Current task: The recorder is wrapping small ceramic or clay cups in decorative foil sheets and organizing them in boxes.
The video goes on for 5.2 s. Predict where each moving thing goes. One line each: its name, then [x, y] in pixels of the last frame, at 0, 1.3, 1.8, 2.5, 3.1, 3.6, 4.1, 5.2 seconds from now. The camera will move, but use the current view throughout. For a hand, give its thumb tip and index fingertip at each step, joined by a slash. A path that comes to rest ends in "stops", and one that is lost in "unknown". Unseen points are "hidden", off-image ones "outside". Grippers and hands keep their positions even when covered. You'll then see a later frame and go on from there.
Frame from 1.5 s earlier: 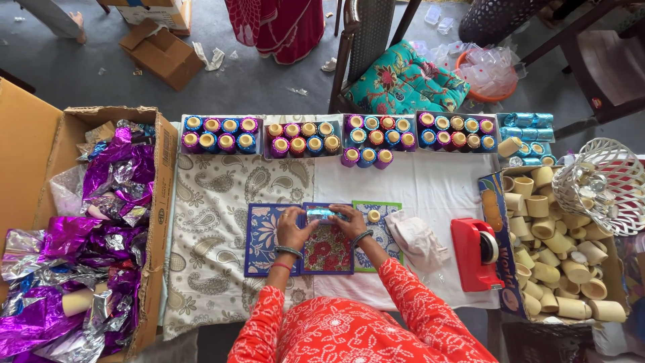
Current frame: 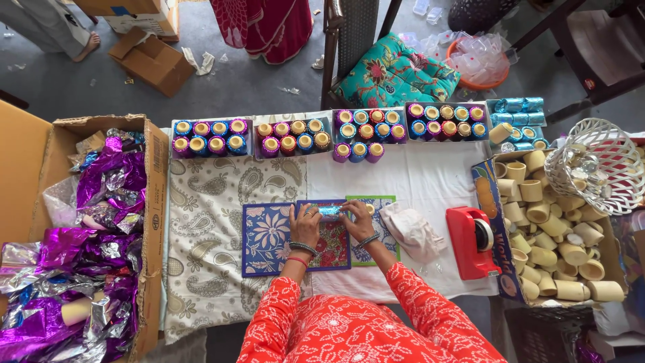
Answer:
shiny blue foil sheet: [330, 212] [312, 216] [313, 220] [326, 209] [327, 208] [327, 208] [332, 211] [331, 214]
left hand: [318, 219]/[321, 215] [311, 236]/[310, 233] [308, 235]/[307, 234] [316, 219]/[314, 200] [316, 211]/[318, 206] [316, 213]/[317, 211] [328, 223]/[325, 204] [326, 221]/[325, 210]
right hand: [339, 216]/[340, 208] [322, 228]/[315, 204] [317, 221]/[320, 202] [322, 218]/[339, 202] [318, 221]/[340, 194] [317, 220]/[341, 195] [331, 226]/[338, 201] [343, 217]/[336, 205]

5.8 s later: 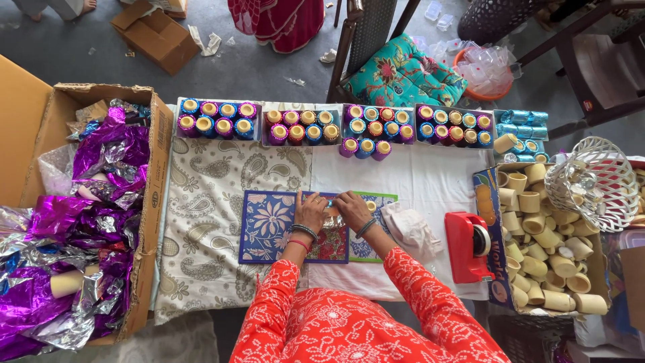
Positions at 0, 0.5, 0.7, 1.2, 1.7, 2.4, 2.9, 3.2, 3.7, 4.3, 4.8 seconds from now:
right hand: [337, 207]/[335, 202] [337, 206]/[336, 200] [334, 199]/[337, 197] [337, 198]/[340, 196] [335, 230]/[334, 214] [333, 214]/[337, 212] [332, 212]/[335, 209] [334, 213]/[334, 202] [332, 210]/[333, 206] [332, 210]/[331, 206] [331, 223]/[330, 211]

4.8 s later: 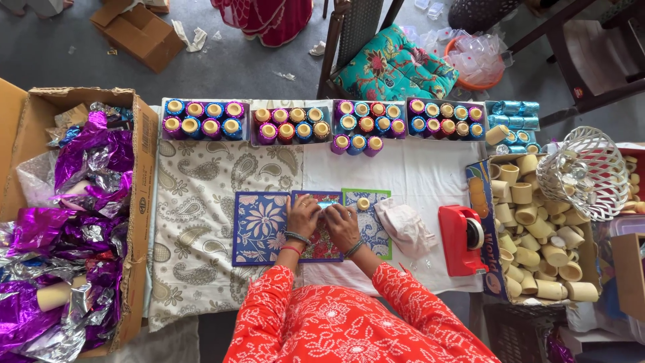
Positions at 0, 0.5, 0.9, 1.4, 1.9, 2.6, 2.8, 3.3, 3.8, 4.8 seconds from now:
shiny blue foil sheet: [326, 205] [326, 207] [323, 208] [322, 209] [321, 207] [316, 210] [319, 211] [318, 198] [308, 203] [314, 213]
small beige clay cup: [326, 205] [326, 207] [323, 208] [322, 209] [321, 207] [316, 210] [319, 211] [318, 198] [308, 205] [314, 215]
left hand: [319, 210]/[318, 208] [313, 219]/[320, 210] [314, 220]/[320, 211] [314, 218]/[319, 210] [316, 220]/[318, 211] [319, 220]/[326, 209] [319, 220]/[327, 208] [303, 220]/[292, 211] [312, 216]/[313, 211] [326, 221]/[310, 205]
right hand: [325, 222]/[324, 210] [341, 219]/[342, 211] [337, 213]/[338, 208] [335, 216]/[335, 206] [332, 214]/[335, 206] [335, 226]/[332, 218] [336, 219]/[340, 212] [324, 215]/[329, 198] [331, 220]/[333, 202] [332, 226]/[332, 213]

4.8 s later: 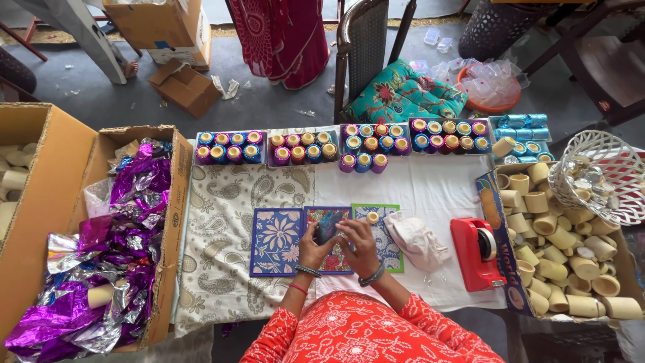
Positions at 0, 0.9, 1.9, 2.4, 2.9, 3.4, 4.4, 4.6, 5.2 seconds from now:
shiny blue foil sheet: [326, 228] [330, 228] [330, 230] [329, 232] [331, 221] [335, 217] [333, 218] [328, 217] [339, 216]
small beige clay cup: [326, 230] [330, 229] [330, 230] [329, 232] [331, 221] [335, 217] [333, 218] [328, 217] [339, 216]
left hand: [339, 237]/[324, 223] [344, 235]/[318, 212] [343, 240]/[328, 221] [341, 239]/[328, 220] [344, 233]/[331, 208] [344, 231]/[333, 205] [333, 228]/[341, 218] [323, 213]/[333, 213] [315, 215]/[328, 213]
right hand: [340, 238]/[339, 226] [349, 227]/[351, 217] [349, 229]/[351, 213] [338, 234]/[336, 219] [338, 210]/[336, 197] [351, 202]/[345, 193] [336, 229]/[335, 217] [345, 219]/[348, 197] [344, 221]/[345, 201]

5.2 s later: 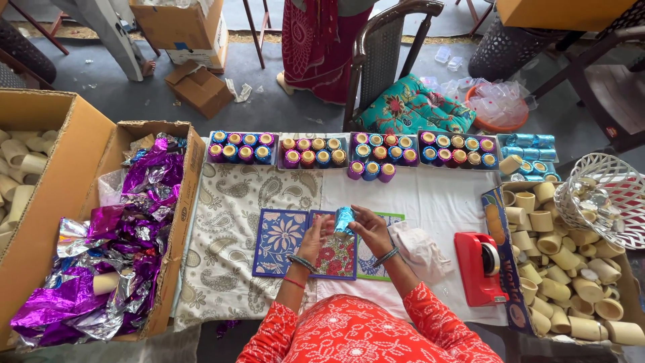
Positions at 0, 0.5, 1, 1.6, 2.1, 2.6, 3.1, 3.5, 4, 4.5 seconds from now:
shiny blue foil sheet: [344, 220] [344, 219] [347, 226] [345, 229] [344, 231] [344, 233] [346, 231] [351, 236] [349, 230] [347, 228]
small beige clay cup: [344, 220] [344, 219] [347, 226] [345, 229] [344, 231] [344, 233] [346, 231] [351, 236] [349, 230] [347, 228]
left hand: [320, 218]/[333, 217] [351, 233]/[336, 207] [347, 235]/[342, 213] [347, 237]/[341, 215] [354, 241]/[343, 219] [353, 242]/[345, 219] [352, 242]/[345, 216] [355, 246]/[352, 220] [355, 242]/[349, 220] [353, 241]/[348, 219]
right hand: [349, 225]/[351, 206] [356, 215]/[353, 210] [351, 228]/[353, 217] [354, 233]/[351, 221] [356, 232]/[355, 227] [365, 230]/[362, 220] [355, 241]/[353, 229] [354, 240]/[355, 223] [356, 234]/[352, 229] [348, 230]/[356, 220]

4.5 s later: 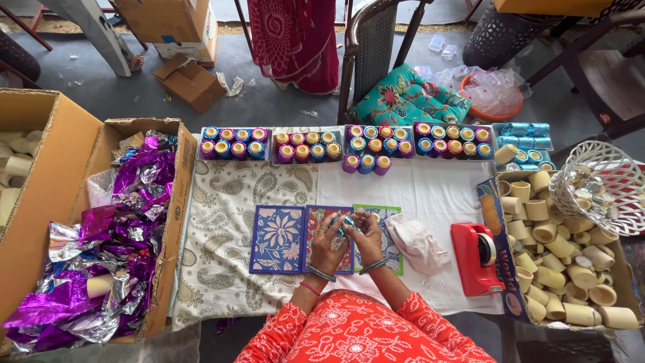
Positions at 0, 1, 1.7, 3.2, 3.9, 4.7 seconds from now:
left hand: [349, 238]/[343, 216] [329, 230]/[330, 232] [331, 231]/[331, 232] [330, 229]/[331, 230] [334, 216]/[335, 224] [329, 214]/[330, 219]
right hand: [344, 226]/[351, 217] [343, 242]/[348, 222] [344, 232]/[346, 230] [348, 231]/[346, 225] [347, 211]/[342, 216] [340, 212]/[337, 210]

